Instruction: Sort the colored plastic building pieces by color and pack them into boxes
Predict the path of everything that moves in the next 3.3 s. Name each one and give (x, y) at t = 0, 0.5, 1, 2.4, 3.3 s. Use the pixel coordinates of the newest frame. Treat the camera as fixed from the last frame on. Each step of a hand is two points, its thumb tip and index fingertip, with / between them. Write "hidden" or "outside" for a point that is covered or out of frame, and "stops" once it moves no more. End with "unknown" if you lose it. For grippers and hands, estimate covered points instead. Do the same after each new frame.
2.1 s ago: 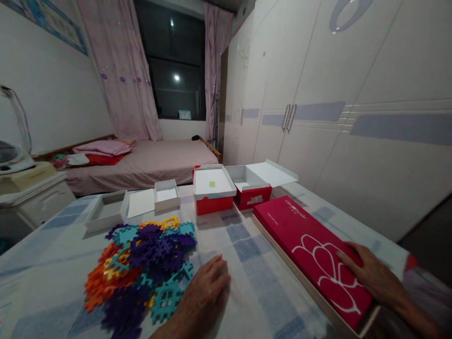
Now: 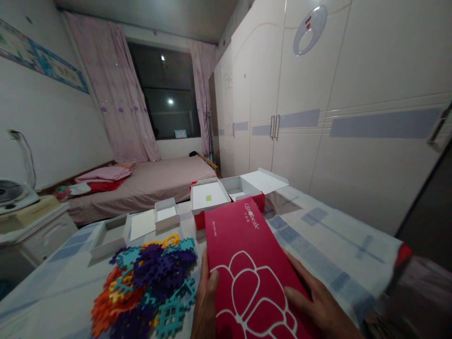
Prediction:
crimson box lid with flower print: (247, 273) (303, 250) (341, 235) (279, 214) (279, 214)
shallow beige box tray: hidden (262, 286) (261, 280) (247, 268) (187, 238)
left hand: (224, 295)/(212, 254) (232, 281)/(233, 256) (237, 299)/(243, 279) (218, 313)/(218, 268) (215, 316)/(220, 282)

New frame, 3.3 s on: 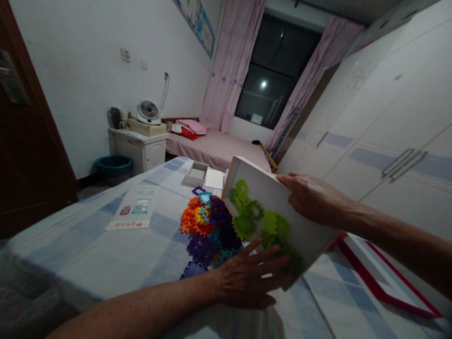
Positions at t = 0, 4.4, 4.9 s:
shallow beige box tray: (275, 221) (420, 262) (420, 262)
pile of colored plastic building pieces: (208, 231) hidden (220, 237)
right hand: (292, 193)/(276, 190) (281, 239)/(276, 233) (275, 244)/(271, 233)

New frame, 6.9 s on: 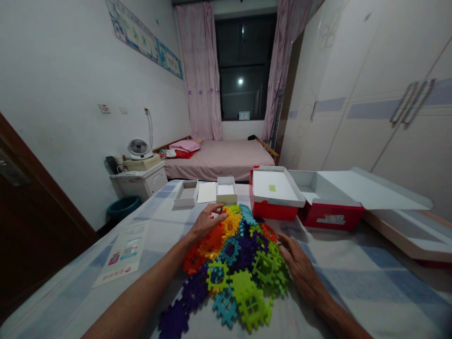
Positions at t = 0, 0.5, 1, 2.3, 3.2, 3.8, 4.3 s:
pile of colored plastic building pieces: (233, 264) (240, 265) (236, 261) (238, 272) (241, 275) stops
left hand: (227, 214)/(227, 207) (272, 241)/(276, 230) (230, 208)/(229, 213) (271, 231)/(273, 230) (258, 200)/(257, 201) (234, 225)/(235, 208) (176, 282)/(178, 263)
right hand: (280, 245)/(275, 235) (283, 243)/(276, 234) (283, 244)/(275, 236) (295, 236)/(290, 229) (295, 238)/(291, 230) (376, 289)/(366, 272) (366, 273)/(357, 267)

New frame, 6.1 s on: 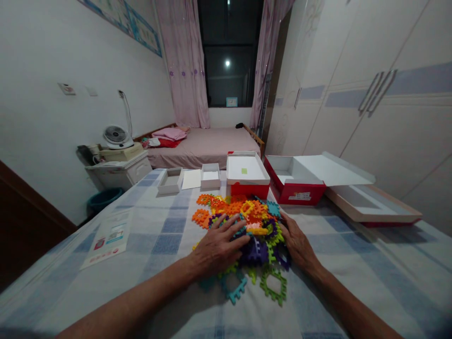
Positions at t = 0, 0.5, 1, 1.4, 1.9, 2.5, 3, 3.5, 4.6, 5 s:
left hand: (237, 251)/(248, 240) (202, 258)/(204, 235) (214, 198)/(213, 195) (232, 199)/(228, 195) (272, 237)/(276, 229) (257, 273)/(268, 250) (256, 255)/(262, 242) (252, 258)/(263, 242) (251, 277)/(261, 242) (199, 278)/(198, 236)

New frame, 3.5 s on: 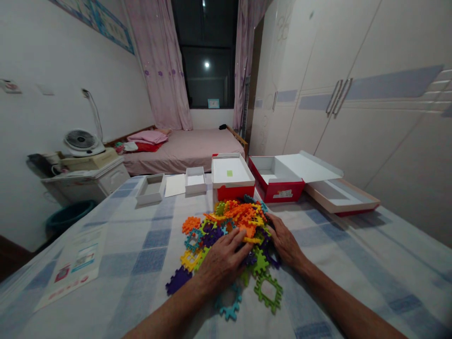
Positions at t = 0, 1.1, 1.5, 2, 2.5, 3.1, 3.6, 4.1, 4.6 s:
pile of colored plastic building pieces: (227, 250) (228, 247) (231, 248) (234, 248) (237, 247) (238, 247) (238, 247) (238, 246) (233, 246)
left hand: (243, 261)/(252, 243) (243, 282)/(250, 245) (188, 293)/(185, 247) (205, 253)/(201, 223) (220, 222)/(218, 208) (203, 215)/(205, 214) (207, 218)/(208, 217) (206, 217)/(208, 215) (217, 226)/(221, 221)
right hand: (269, 226)/(263, 213) (268, 227)/(263, 214) (268, 228)/(263, 215) (268, 228)/(263, 214) (271, 224)/(266, 211) (250, 218)/(238, 201) (239, 206)/(235, 202) (250, 207)/(243, 203) (238, 219)/(233, 214)

